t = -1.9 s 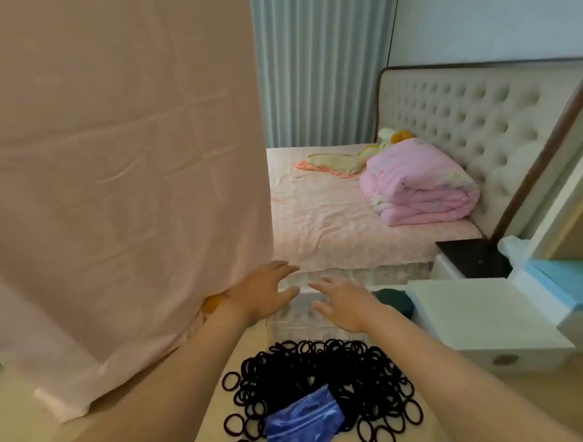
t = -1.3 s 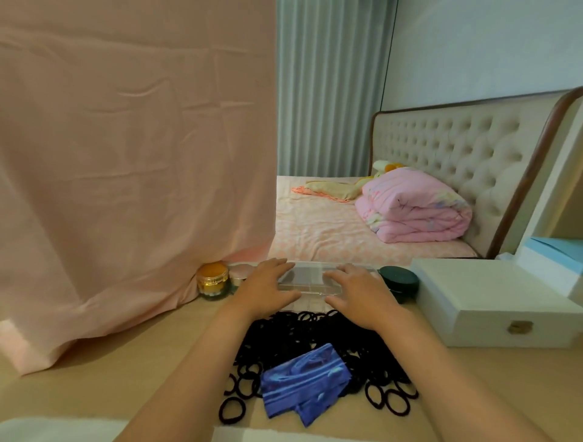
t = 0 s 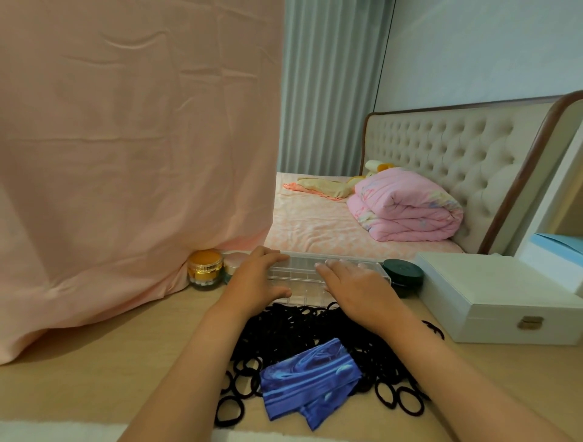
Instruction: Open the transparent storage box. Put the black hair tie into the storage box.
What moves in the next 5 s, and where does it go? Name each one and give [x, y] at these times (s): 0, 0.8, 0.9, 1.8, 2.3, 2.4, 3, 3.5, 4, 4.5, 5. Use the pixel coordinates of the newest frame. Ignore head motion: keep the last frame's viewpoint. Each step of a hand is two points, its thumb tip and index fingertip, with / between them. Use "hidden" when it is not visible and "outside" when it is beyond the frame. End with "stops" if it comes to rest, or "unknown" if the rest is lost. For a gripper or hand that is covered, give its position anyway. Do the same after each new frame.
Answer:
transparent storage box lid: [323, 269] [323, 243] [324, 237] [317, 246] stops
bunch of black hair ties: hidden hidden hidden hidden hidden [335, 314] [331, 299] [327, 288] [332, 287] [326, 289] [323, 287]
left hand: [292, 292]/[287, 253] [282, 268]/[273, 243] [275, 273]/[279, 253] [281, 280]/[276, 259] [329, 297]/[329, 295] [336, 321]/[333, 314] [323, 286]/[318, 299] [323, 274]/[331, 287] [321, 283]/[325, 291] [326, 284]/[329, 294] [320, 287]/[327, 291]
right hand: [332, 286]/[325, 262] [341, 233]/[332, 223] [346, 227]/[332, 215] [319, 275]/[315, 267] [352, 305]/[332, 305] [358, 317]/[336, 312] [348, 304]/[345, 304] [326, 286]/[325, 289] [344, 287]/[342, 283] [321, 284]/[321, 281] [320, 290]/[320, 285]

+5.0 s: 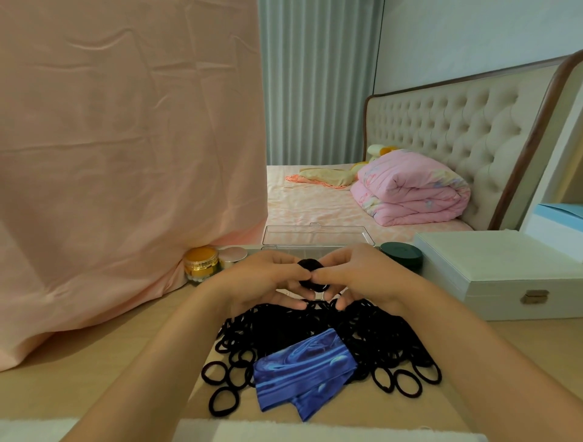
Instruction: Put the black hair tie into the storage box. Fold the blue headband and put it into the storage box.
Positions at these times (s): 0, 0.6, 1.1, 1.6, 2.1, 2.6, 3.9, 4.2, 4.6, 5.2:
blue patterned headband: [304, 372] [304, 372] [304, 372] [304, 372] [304, 372] [306, 375] [329, 272] [334, 277] [312, 270] [322, 253]
bunch of black hair ties: [312, 274] [273, 242] [282, 266] [284, 278] [283, 287] stops
left hand: [309, 275]/[318, 278] [265, 237]/[265, 238] [263, 276]/[267, 259] [270, 269]/[275, 263] [282, 272]/[284, 264] [320, 326]/[317, 323] [312, 222]/[327, 239] [323, 248]/[330, 261] [308, 235]/[319, 245] [303, 248]/[317, 248]
right hand: [309, 278]/[311, 274] [268, 240]/[275, 245] [279, 263]/[291, 264] [288, 265]/[291, 271] [299, 255]/[287, 263] [325, 346]/[325, 335] [328, 243]/[316, 242] [323, 238]/[326, 242] [319, 262]/[309, 260] [332, 248]/[326, 243]

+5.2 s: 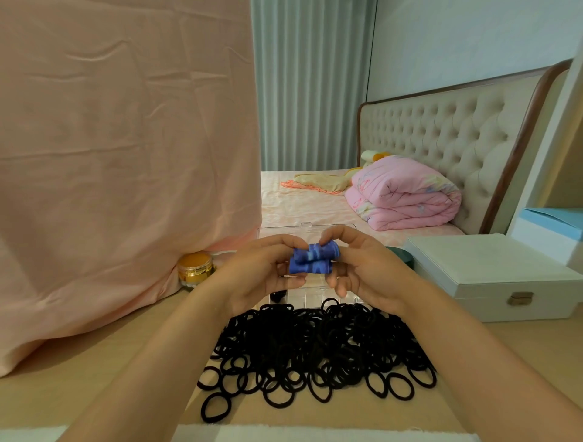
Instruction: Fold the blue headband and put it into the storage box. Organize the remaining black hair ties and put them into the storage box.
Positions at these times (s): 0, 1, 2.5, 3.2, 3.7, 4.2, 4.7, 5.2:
blue patterned headband: [313, 258] [294, 271] [263, 290] stops
bunch of black hair ties: hidden hidden hidden hidden [281, 326] [282, 317] [286, 288] [274, 301]
left hand: [296, 253]/[308, 253] [288, 276]/[287, 266] [258, 273]/[262, 268] [258, 281]/[260, 264] [268, 314]/[266, 311] [262, 334]/[274, 323] [281, 276]/[287, 280] [271, 306]/[277, 293]
right hand: [323, 253]/[318, 248] [302, 270]/[291, 256] [257, 268]/[264, 284] [276, 271]/[258, 264] [294, 331]/[265, 322] [283, 314]/[274, 316] [276, 286]/[279, 287] [288, 310]/[280, 303]

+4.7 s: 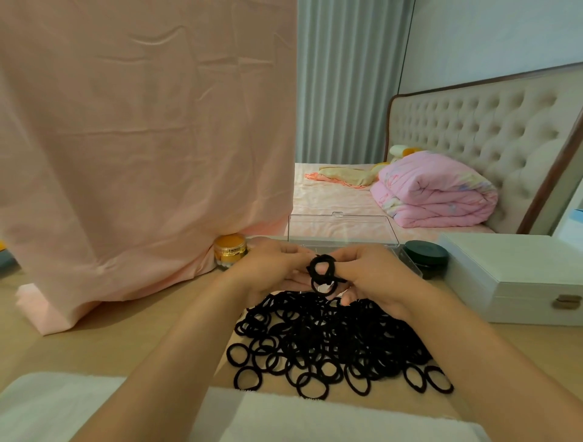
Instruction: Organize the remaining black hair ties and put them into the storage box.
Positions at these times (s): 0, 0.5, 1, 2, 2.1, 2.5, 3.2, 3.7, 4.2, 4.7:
bunch of black hair ties: [322, 272] [309, 283] [311, 283] [316, 283] [319, 285] [280, 274] [313, 281] [325, 272] [333, 251] [318, 240]
left hand: [317, 260]/[322, 265] [306, 288]/[312, 277] [316, 283]/[316, 279] [316, 282]/[321, 271] [317, 276]/[326, 271] [283, 275]/[289, 266] [312, 282]/[317, 270] [327, 277]/[326, 261] [328, 249]/[328, 241] [311, 256]/[312, 251]
right hand: [314, 268]/[316, 270] [324, 293]/[315, 285] [315, 280]/[309, 255] [314, 285]/[318, 284] [315, 286]/[322, 285] [320, 297]/[305, 281] [306, 278]/[306, 275] [322, 272]/[327, 262] [337, 249]/[329, 252] [320, 237]/[329, 238]

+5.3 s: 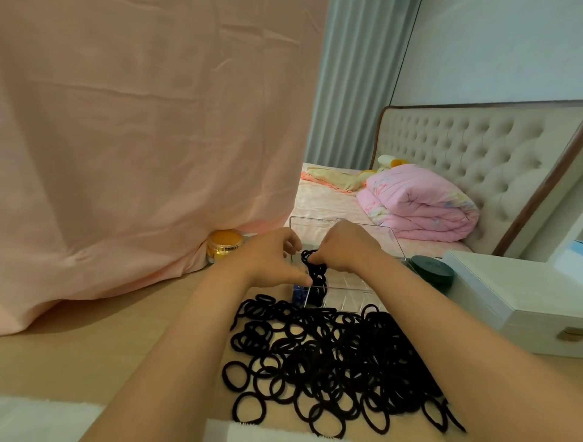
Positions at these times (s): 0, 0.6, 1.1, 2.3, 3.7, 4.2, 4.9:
bunch of black hair ties: [313, 264] [319, 272] [315, 282] [316, 269] stops
bunch of black hair ties: hidden hidden hidden [313, 342] [287, 306] [299, 304] [310, 312]
left hand: [313, 281]/[304, 250] [322, 283]/[318, 257] [316, 287]/[308, 258] [245, 313]/[249, 303] [282, 304]/[282, 293] [300, 311]/[304, 299] [314, 318]/[310, 294]
right hand: [309, 259]/[329, 259] [329, 252]/[321, 250] [311, 268]/[324, 271] [310, 352]/[283, 327] [301, 304]/[286, 294] [299, 302]/[296, 293] [320, 313]/[306, 309]

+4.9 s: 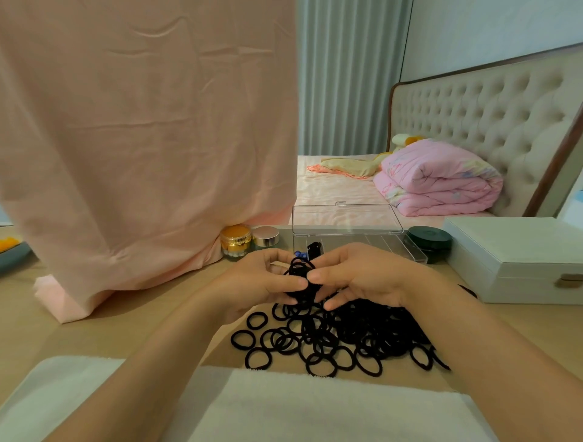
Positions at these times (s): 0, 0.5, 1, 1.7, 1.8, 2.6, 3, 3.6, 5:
bunch of black hair ties: [302, 281] [307, 281] [343, 235] [330, 254] [328, 260] [337, 257] [333, 260] hidden [329, 259]
bunch of black hair ties: hidden hidden hidden hidden hidden hidden hidden [275, 282] [267, 301]
left hand: [305, 285]/[304, 267] [306, 287]/[303, 272] [317, 221]/[318, 220] [318, 248]/[322, 238] [317, 247]/[320, 238] [341, 262]/[339, 264] [335, 261]/[338, 259] [279, 272]/[285, 260] [259, 304]/[261, 303]
right hand: [309, 279]/[300, 279] [307, 278]/[303, 277] [342, 235]/[347, 235] [332, 240]/[336, 238] [330, 244]/[340, 246] [345, 247]/[338, 248] [344, 253]/[344, 243] [292, 275]/[278, 267] [287, 297]/[274, 295]

